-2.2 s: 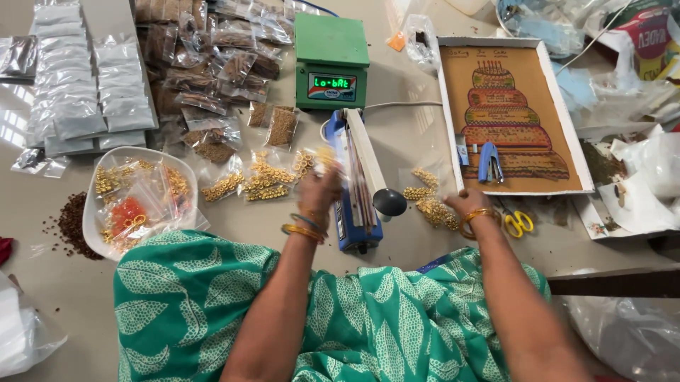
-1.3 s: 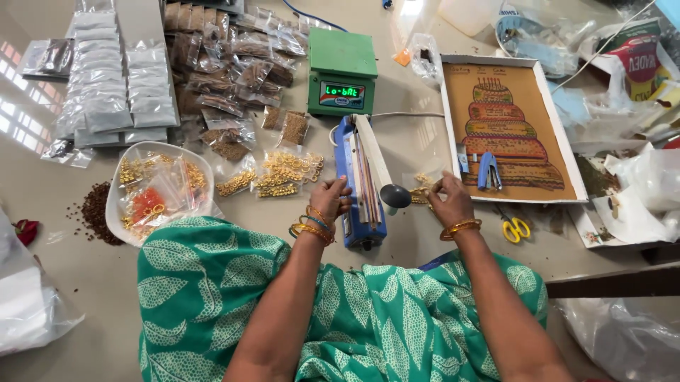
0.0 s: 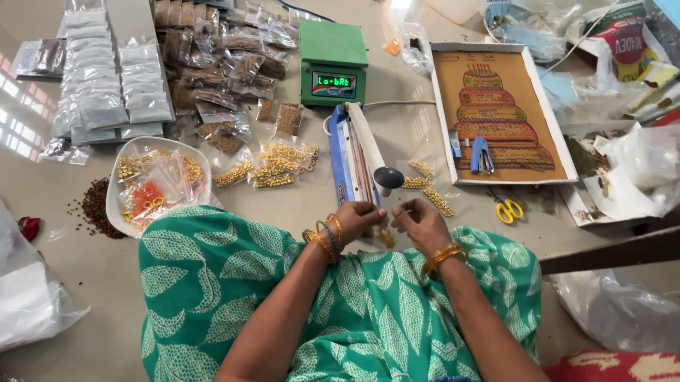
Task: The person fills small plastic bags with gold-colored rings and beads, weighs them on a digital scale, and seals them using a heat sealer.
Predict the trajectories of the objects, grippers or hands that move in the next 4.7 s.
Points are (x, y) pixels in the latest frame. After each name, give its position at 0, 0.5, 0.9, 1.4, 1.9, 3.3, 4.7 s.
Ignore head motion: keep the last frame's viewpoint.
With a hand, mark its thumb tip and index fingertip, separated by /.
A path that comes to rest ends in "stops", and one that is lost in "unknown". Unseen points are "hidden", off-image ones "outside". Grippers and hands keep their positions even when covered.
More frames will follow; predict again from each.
small bag of gold beads: (382, 233) (353, 180) (353, 176) (350, 178) (347, 172) (351, 172) (268, 165)
small bag of gold beads: (421, 168) (421, 168) (421, 168) (421, 168) (421, 168) (421, 168) (392, 161)
left hand: (383, 210)/(382, 217) (354, 170)/(345, 173) (358, 170)/(348, 171) (353, 171)/(344, 173) (349, 172)/(346, 176) (354, 169)/(349, 177) (342, 167)/(341, 174)
right hand: (395, 209)/(399, 214) (375, 167)/(372, 166) (373, 167)/(377, 164) (361, 169)/(372, 145) (362, 169)/(375, 146) (363, 156)/(369, 156) (387, 149)/(389, 155)

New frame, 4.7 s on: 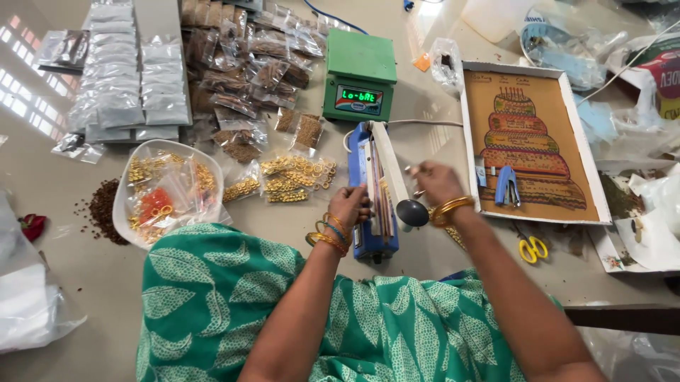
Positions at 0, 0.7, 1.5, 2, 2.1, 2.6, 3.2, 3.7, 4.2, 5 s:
small bag of gold beads: (416, 183) (377, 199) (374, 198) (376, 192) (374, 193) (369, 192) (368, 190) (371, 187) (367, 187) (369, 182)
small bag of gold beads: (443, 209) (443, 209) (443, 209) (443, 209) (443, 209) (443, 209) (443, 209) (443, 209) (443, 209) (433, 220)
left hand: (363, 184)/(361, 191) (376, 189)/(369, 192) (371, 185)/(364, 191) (376, 189)/(367, 192) (378, 192)/(368, 191) (375, 192)/(364, 190) (367, 194)/(362, 193) (372, 194)/(365, 191) (382, 194)/(352, 183) (375, 188)/(364, 185)
right hand: (412, 170)/(413, 176) (398, 188)/(394, 185) (393, 186)/(399, 185) (400, 185)/(399, 180) (410, 177)/(400, 179) (379, 192)/(397, 165) (382, 190)/(401, 170) (446, 172)/(435, 173) (432, 192)/(437, 178) (433, 206)/(436, 195)

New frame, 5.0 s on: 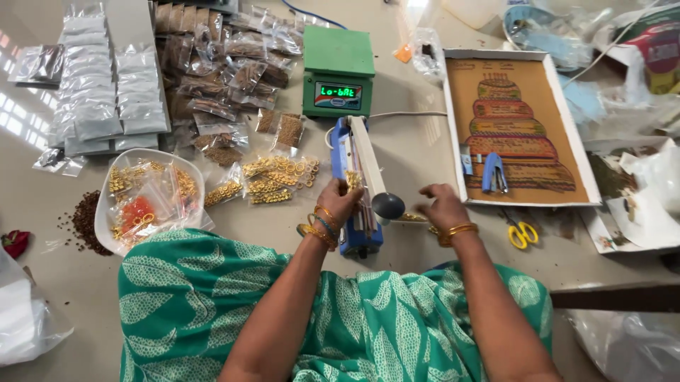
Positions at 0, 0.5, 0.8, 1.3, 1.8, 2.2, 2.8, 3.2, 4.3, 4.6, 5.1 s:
small bag of gold beads: (354, 181) (283, 202) stops
small bag of gold beads: (414, 216) (398, 185) (353, 189) (351, 191) (353, 189) (355, 185) (355, 183) (352, 178) (359, 174) (318, 149) (258, 165)
small bag of gold beads: (444, 232) (444, 232) (444, 232) (444, 232) (444, 232) (444, 232) (444, 232) (444, 232) (433, 205) (413, 189) (359, 193)
left hand: (361, 187)/(351, 184) (337, 185)/(339, 192) (348, 181)/(348, 192) (358, 187)/(354, 190) (358, 185)/(353, 190) (353, 188)/(351, 191) (374, 202)/(347, 189) (363, 172)/(339, 166) (369, 186)/(357, 187) (335, 161)/(338, 169) (363, 185)/(356, 190)
right hand: (420, 202)/(424, 191) (401, 178)/(400, 182) (377, 187)/(377, 181) (398, 164)/(405, 161) (371, 192)/(391, 160) (374, 186)/(394, 163) (463, 196)/(484, 188) (465, 203)/(501, 207) (448, 188)/(446, 189) (437, 178)/(438, 179) (371, 184)/(385, 176)

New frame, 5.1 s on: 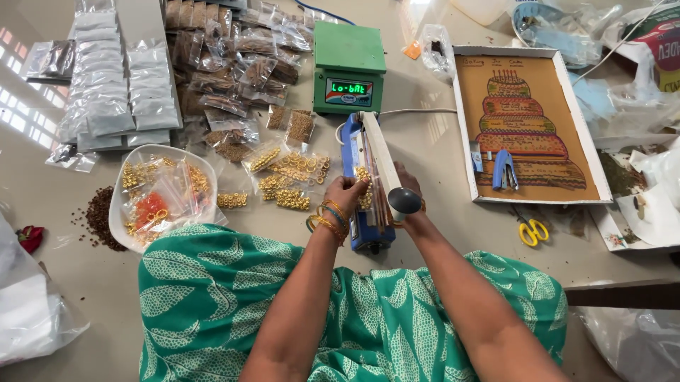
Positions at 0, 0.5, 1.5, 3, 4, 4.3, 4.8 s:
blue heat sealer: (369, 183) (365, 181) (368, 179) (368, 179) (378, 179) (375, 182) (411, 183)
small bag of gold beads: (363, 187) (362, 186) (364, 174) (361, 182) (305, 173) stops
left hand: (367, 179)/(360, 184) (364, 177)/(357, 183) (346, 187)/(340, 184) (362, 183)/(359, 188) (302, 136)/(261, 139) (142, 169)/(94, 178) (142, 232)/(134, 235)
right hand: (375, 178)/(389, 170) (376, 179)/(391, 157) (398, 163)/(405, 164) (377, 176)/(375, 173) (358, 230)/(393, 187) (363, 227)/(381, 188) (393, 223)/(416, 192)

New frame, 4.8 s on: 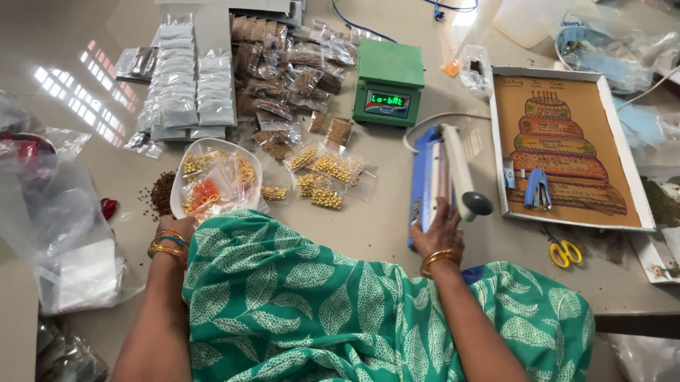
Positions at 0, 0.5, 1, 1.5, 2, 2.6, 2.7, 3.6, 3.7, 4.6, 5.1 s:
blue heat sealer: (436, 189) (458, 188) (460, 180) (455, 181) stops
white plastic tub of bead packets: (216, 183) (223, 165) (367, 182) (365, 198) (373, 208) (376, 215) stops
left hand: (192, 220)/(185, 223) (191, 190)/(188, 194) (301, 200)/(308, 187) (319, 213)/(320, 202) (334, 193)/(328, 190) (334, 176)/(314, 140) (327, 169)/(308, 133) (337, 206)/(334, 176) (335, 203)/(332, 169) (337, 198)/(333, 165) (344, 190)/(331, 144)
right hand: (417, 225)/(440, 197) (439, 222)/(470, 193) (436, 212)/(470, 186) (435, 192)/(435, 189) (424, 205)/(433, 191) (417, 213)/(434, 187) (414, 217)/(427, 198) (389, 266)/(395, 257) (390, 267)/(395, 257) (391, 263)/(396, 255) (394, 263)/(398, 253)

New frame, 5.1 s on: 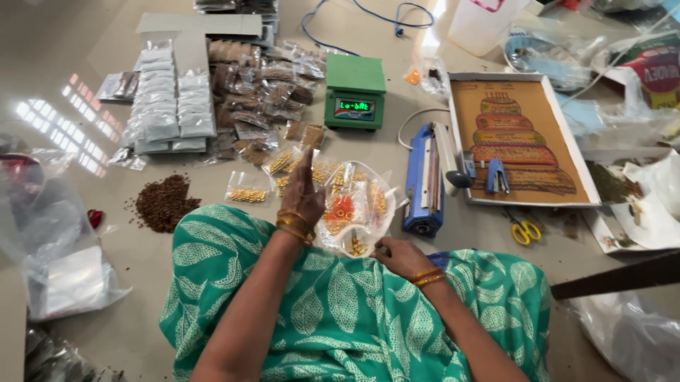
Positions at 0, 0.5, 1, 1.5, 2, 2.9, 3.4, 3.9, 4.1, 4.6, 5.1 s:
clear zip bag of gold pieces: hidden hidden (338, 180) (338, 180) (338, 180) (335, 187) (337, 187) (338, 188) (338, 189) (338, 187) (349, 188)
left hand: (323, 191)/(308, 149) (333, 144)/(333, 149) (360, 250)/(358, 248) (353, 261)/(369, 258) (334, 218)/(330, 201) (334, 211)/(327, 201) (337, 205)/(324, 186) (333, 205)/(323, 188) (331, 204)/(323, 188) (333, 200)/(327, 189) (354, 201)/(352, 188)
right hand: (374, 255)/(379, 247) (383, 250)/(387, 243) (397, 200)/(400, 191) (357, 208)/(369, 203) (359, 199)/(369, 193) (346, 178)/(340, 169) (340, 177)/(343, 175) (342, 175)/(342, 173) (340, 179)/(337, 174) (342, 177)/(341, 174) (359, 179)/(353, 173)

